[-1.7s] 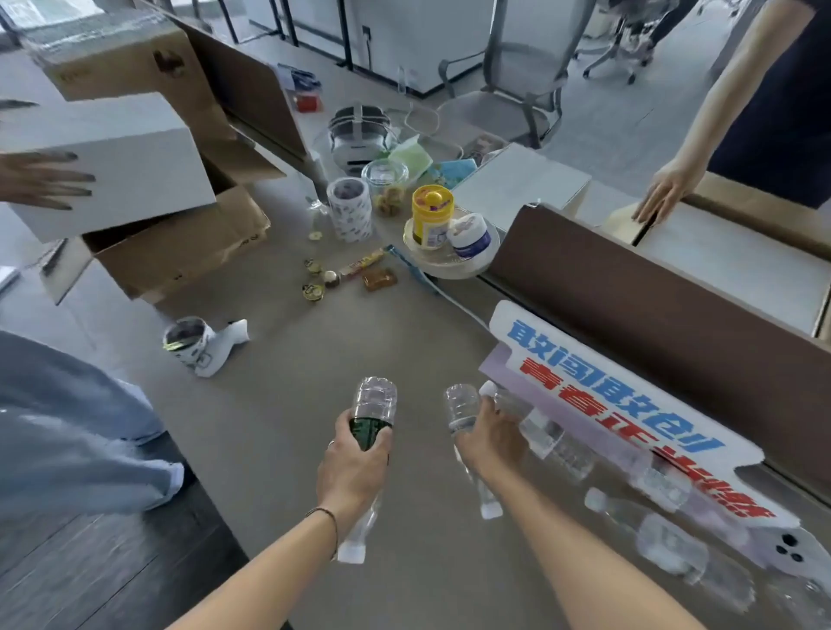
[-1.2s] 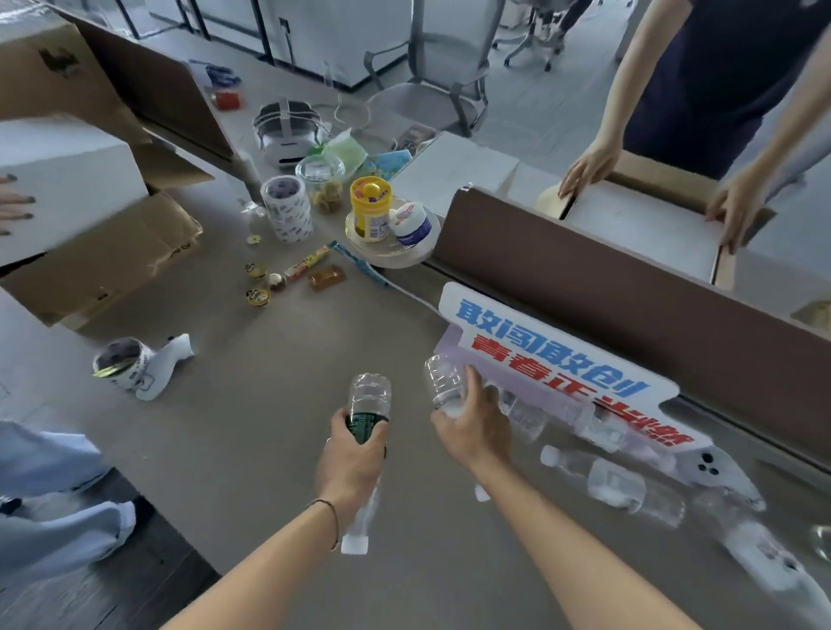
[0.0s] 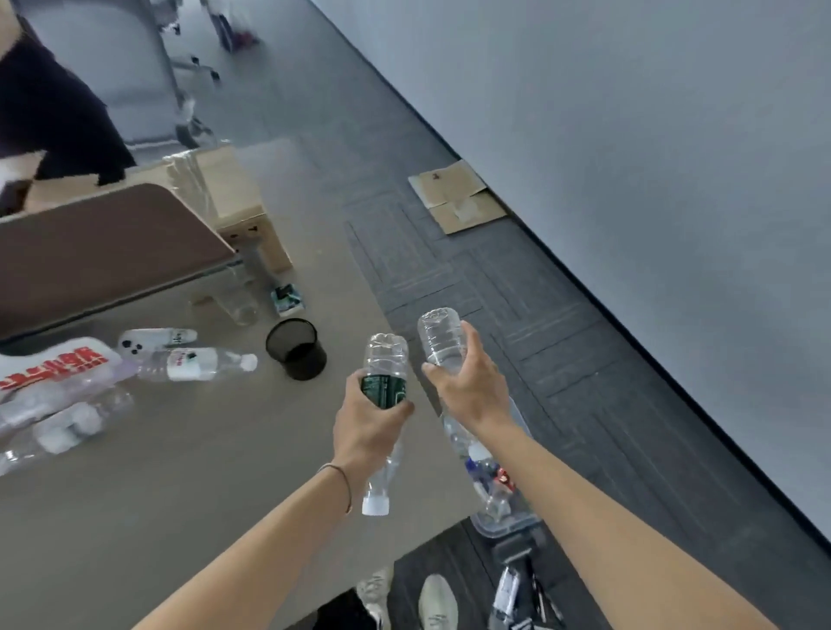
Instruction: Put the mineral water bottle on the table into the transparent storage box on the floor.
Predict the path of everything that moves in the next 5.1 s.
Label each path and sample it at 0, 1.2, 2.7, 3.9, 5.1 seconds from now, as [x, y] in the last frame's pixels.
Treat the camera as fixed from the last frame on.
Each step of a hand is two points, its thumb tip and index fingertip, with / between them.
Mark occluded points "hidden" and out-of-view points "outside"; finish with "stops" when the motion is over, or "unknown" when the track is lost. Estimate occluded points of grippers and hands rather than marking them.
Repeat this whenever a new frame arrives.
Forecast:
clear water bottle with green label: [382, 418] [523, 393] hidden hidden hidden
clear water bottle with white and red label: [190, 365] [190, 365] [190, 365] [198, 364] [193, 340]
left hand: [410, 400]/[378, 374] [533, 388]/[504, 358] [259, 399]/[251, 370] [95, 436]/[88, 407] [79, 399]/[51, 393]
right hand: [426, 362]/[464, 322] [576, 412]/[597, 394] [294, 376]/[288, 350] [167, 370]/[165, 358] [123, 352]/[151, 314]

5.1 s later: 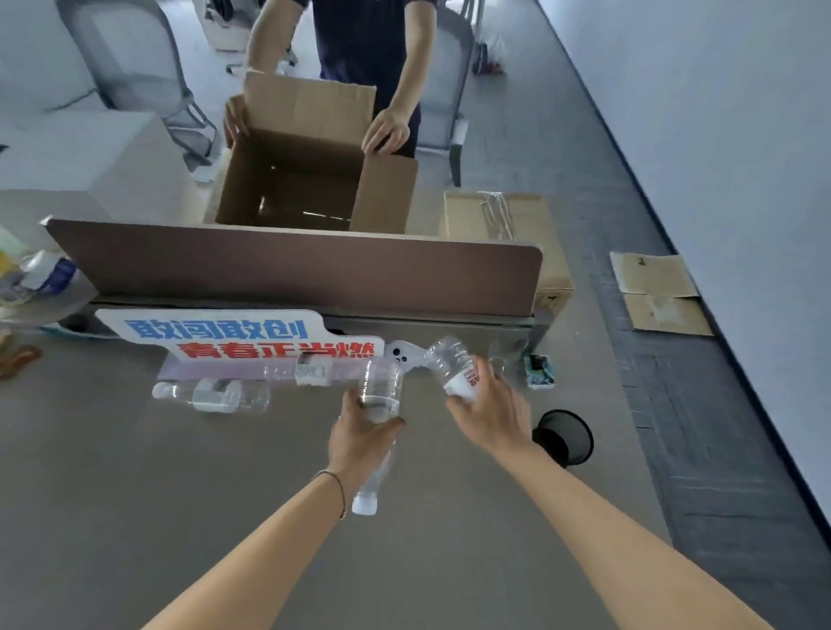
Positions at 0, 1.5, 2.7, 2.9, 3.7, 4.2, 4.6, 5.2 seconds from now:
clear water bottle with white and red label: [375, 431] outside hidden hidden hidden hidden hidden hidden
clear water bottle with white and red label: [467, 386] outside hidden hidden hidden hidden hidden hidden
clear water bottle with white and red label: [313, 370] [313, 370] [313, 370] [313, 370] [313, 370] [313, 370] [313, 372] [322, 387]
left hand: [401, 421]/[376, 399] outside/[817, 610] outside/[797, 596] outside/[793, 585] [511, 511]/[488, 464] [289, 470]/[283, 441] [216, 471]/[209, 445] [187, 454]/[182, 426]
right hand: [450, 395]/[471, 362] outside outside outside [565, 496]/[546, 467] [364, 429]/[358, 408] [312, 388]/[303, 366] [316, 396]/[311, 359]

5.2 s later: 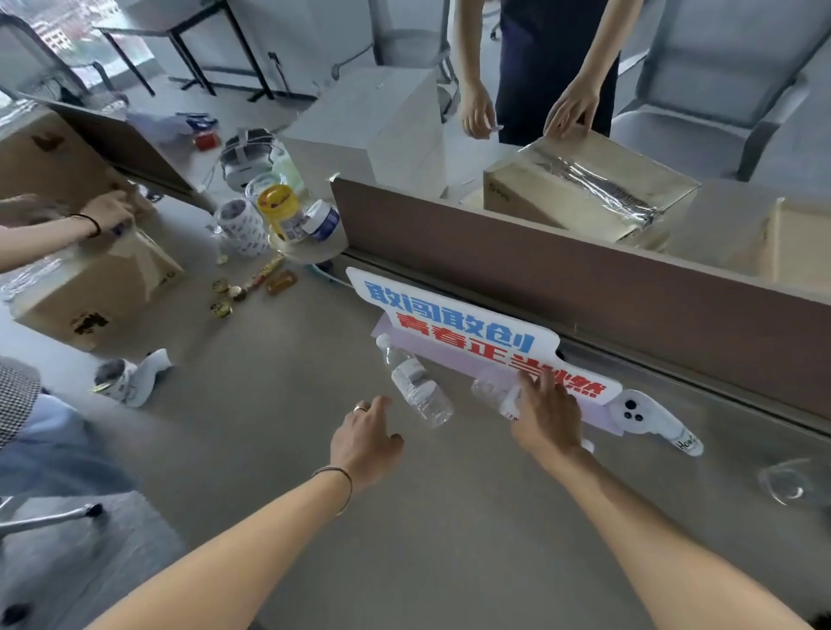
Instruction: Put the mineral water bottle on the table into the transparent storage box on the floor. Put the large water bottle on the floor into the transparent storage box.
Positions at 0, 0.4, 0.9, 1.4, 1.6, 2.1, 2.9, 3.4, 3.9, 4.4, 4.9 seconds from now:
clear water bottle with white and red label: [414, 381] [417, 380] [424, 382] [538, 451] [629, 557] outside outside outside hidden hidden hidden
clear water bottle with white and red label: [522, 407] [531, 419] [537, 426] [678, 542] outside hidden outside outside hidden hidden hidden
left hand: [389, 435]/[389, 401] [396, 398]/[426, 352] [410, 400]/[437, 369] [552, 483]/[554, 434] [658, 602]/[639, 554] outside outside outside outside outside outside
right hand: [518, 420]/[523, 376] [505, 432]/[527, 390] [510, 433]/[542, 388] [635, 520]/[706, 500] outside unknown

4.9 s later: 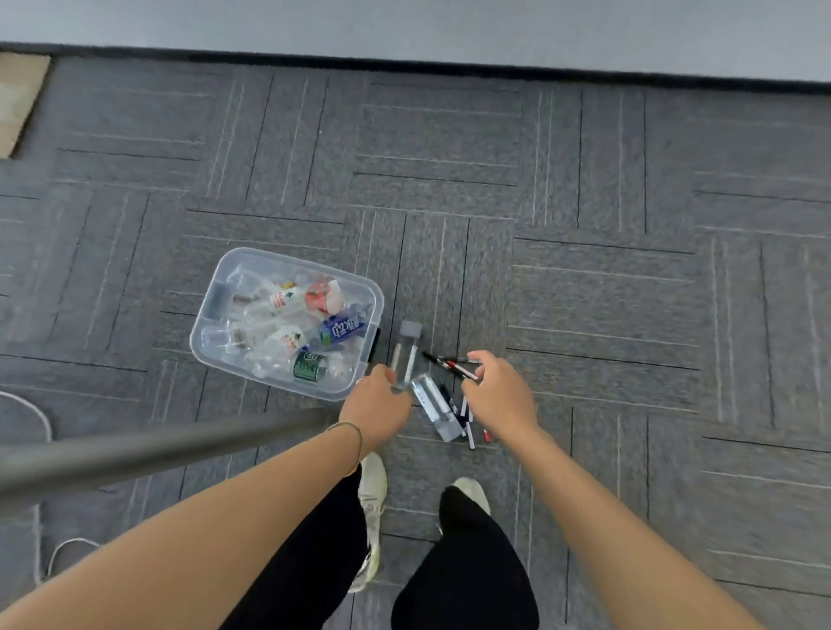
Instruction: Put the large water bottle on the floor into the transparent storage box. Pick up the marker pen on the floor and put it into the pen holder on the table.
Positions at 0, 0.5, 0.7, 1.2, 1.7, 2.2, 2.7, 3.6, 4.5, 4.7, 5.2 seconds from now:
large clear bottle with grey cap: [405, 353] [405, 353] [405, 355] [431, 335] [427, 316] [326, 296] [336, 323] stops
large clear bottle with grey cap: [436, 407] [436, 407] [436, 407] [436, 407] [443, 410] [427, 312] [360, 304] [310, 315] stops
bunch of black and blue pens and markers: [464, 413] [464, 413] [464, 413] [464, 413] [464, 413] [464, 413] [464, 413] [464, 413] [464, 413] [430, 353] [438, 386]
bunch of red, blue and black markers: [472, 411] [472, 411] [472, 411] [472, 411] [472, 411] [472, 411] [472, 411] [472, 411] [472, 411] [464, 374] [472, 376]
left hand: [403, 392]/[394, 375] [416, 351]/[400, 335] [418, 356]/[395, 329] [447, 337]/[429, 312] [439, 321]/[420, 300] [339, 288]/[323, 288] [289, 308]/[281, 303] [429, 293]/[430, 293] [442, 362]/[446, 360] [431, 353]/[430, 354] [438, 382]/[443, 379]
right hand: [470, 377]/[468, 353] [454, 366]/[454, 351] [449, 367]/[446, 357] [450, 378]/[454, 372] [429, 395]/[440, 374] [405, 300]/[419, 285] [340, 295]/[361, 269] [446, 309]/[446, 321] [485, 353]/[482, 356] [484, 360]/[480, 361] [482, 361]/[478, 357]

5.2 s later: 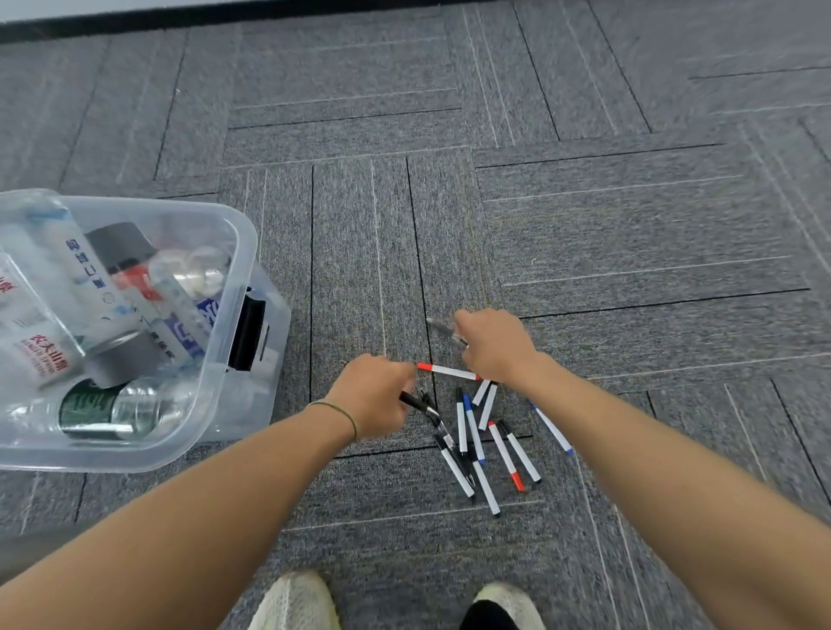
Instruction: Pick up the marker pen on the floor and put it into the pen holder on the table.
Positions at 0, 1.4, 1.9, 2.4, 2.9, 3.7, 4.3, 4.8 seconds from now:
bunch of black and blue pens and markers: [403, 397] [393, 392] [442, 482] [441, 472] [379, 397] [499, 363] [478, 353] [500, 376]
bunch of red, blue and black markers: [461, 340] [455, 383] [538, 466] [529, 442] [471, 462] [648, 390] [620, 419] [659, 422]
left hand: [402, 395]/[411, 388] [396, 389]/[406, 394] [443, 459]/[467, 448] [454, 458]/[448, 452] [386, 382]/[371, 410] [497, 371]/[478, 375] [470, 350]/[470, 367] [498, 386]/[478, 389]
right hand: [472, 343]/[465, 336] [442, 358]/[450, 366] [480, 360]/[501, 385] [483, 379]/[494, 385] [456, 406]/[460, 404] [547, 369]/[559, 395] [555, 412]/[568, 415] [542, 384]/[555, 394]

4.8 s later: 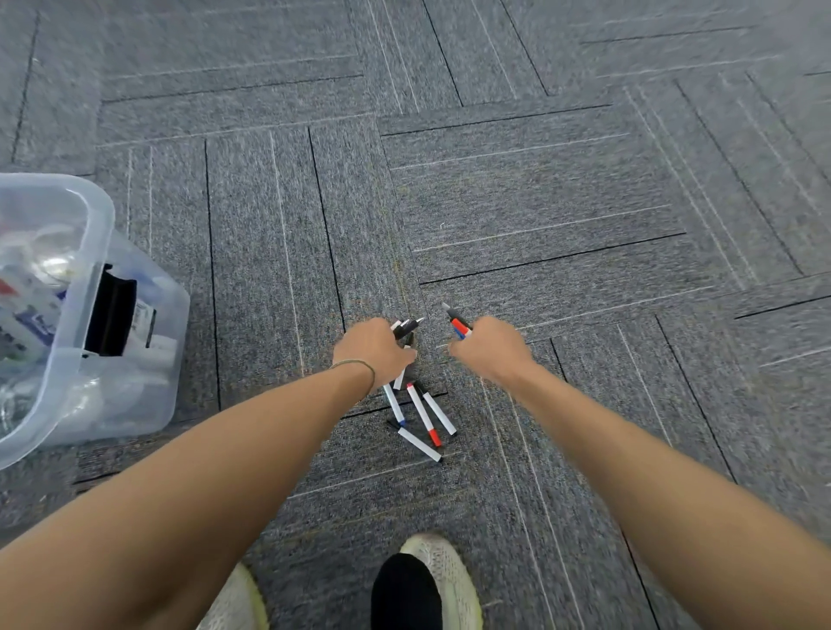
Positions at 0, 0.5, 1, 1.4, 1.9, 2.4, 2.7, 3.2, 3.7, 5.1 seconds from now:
bunch of black and blue pens and markers: [396, 334] [387, 326] [353, 347] [376, 369] [357, 360] [388, 392] [421, 440] [412, 349] [423, 131] hidden
bunch of red, blue and black markers: [465, 331] [450, 364] [432, 380] [453, 356] [428, 374] [450, 366] [471, 360] [460, 318] [518, 122] hidden
left hand: [411, 349]/[392, 355] [401, 331]/[392, 348] [371, 363]/[357, 369] [398, 385]/[370, 399] [372, 376]/[361, 382] [387, 419]/[394, 401] [404, 441]/[415, 424] [415, 354]/[399, 364] [452, 140]/[439, 161] unknown
right hand: [451, 342]/[464, 350] [443, 392]/[456, 388] [445, 396]/[451, 394] [439, 370]/[458, 377] [411, 393]/[441, 394] [445, 383]/[459, 386] [464, 372]/[474, 376] [430, 319]/[450, 334] [461, 111]/[493, 131] unknown

